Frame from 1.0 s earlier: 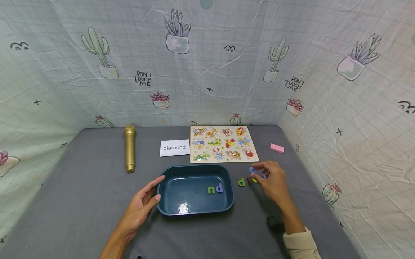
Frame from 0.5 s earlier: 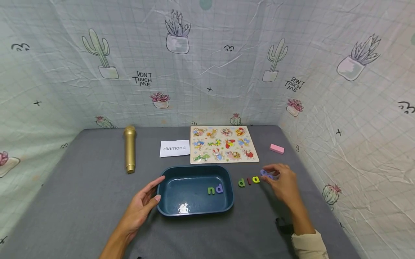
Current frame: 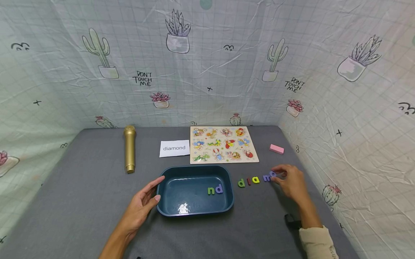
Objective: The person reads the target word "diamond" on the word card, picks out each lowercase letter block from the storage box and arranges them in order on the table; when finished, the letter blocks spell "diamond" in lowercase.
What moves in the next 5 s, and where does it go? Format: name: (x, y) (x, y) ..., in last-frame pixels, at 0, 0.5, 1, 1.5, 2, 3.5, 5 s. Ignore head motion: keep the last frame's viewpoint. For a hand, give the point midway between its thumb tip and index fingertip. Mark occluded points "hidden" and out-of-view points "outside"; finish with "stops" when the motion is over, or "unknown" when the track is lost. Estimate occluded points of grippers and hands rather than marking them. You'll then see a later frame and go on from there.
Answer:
right hand: (271, 175) (277, 178) (278, 178) (277, 178) (268, 168) (203, 190) (203, 190)

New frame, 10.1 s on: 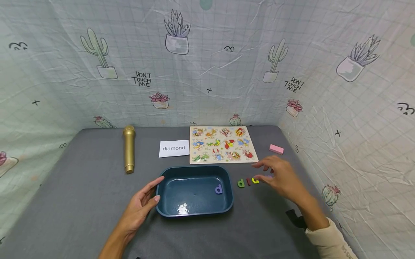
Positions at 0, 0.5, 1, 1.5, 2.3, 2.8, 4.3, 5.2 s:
purple letter d: (219, 189) (219, 189) (219, 189) (218, 190) (217, 188) (214, 185) (244, 172) (280, 172)
right hand: (253, 174) (230, 182) (215, 186) (215, 190) (216, 191) (212, 187) (243, 175) (279, 174)

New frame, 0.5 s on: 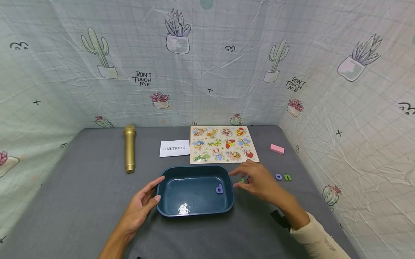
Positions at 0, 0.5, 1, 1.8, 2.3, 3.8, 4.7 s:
purple letter d: (219, 189) (219, 189) (219, 190) (218, 188) (214, 184) (245, 171) (281, 172)
right hand: (231, 182) (216, 185) (215, 190) (216, 191) (213, 187) (244, 175) (280, 174)

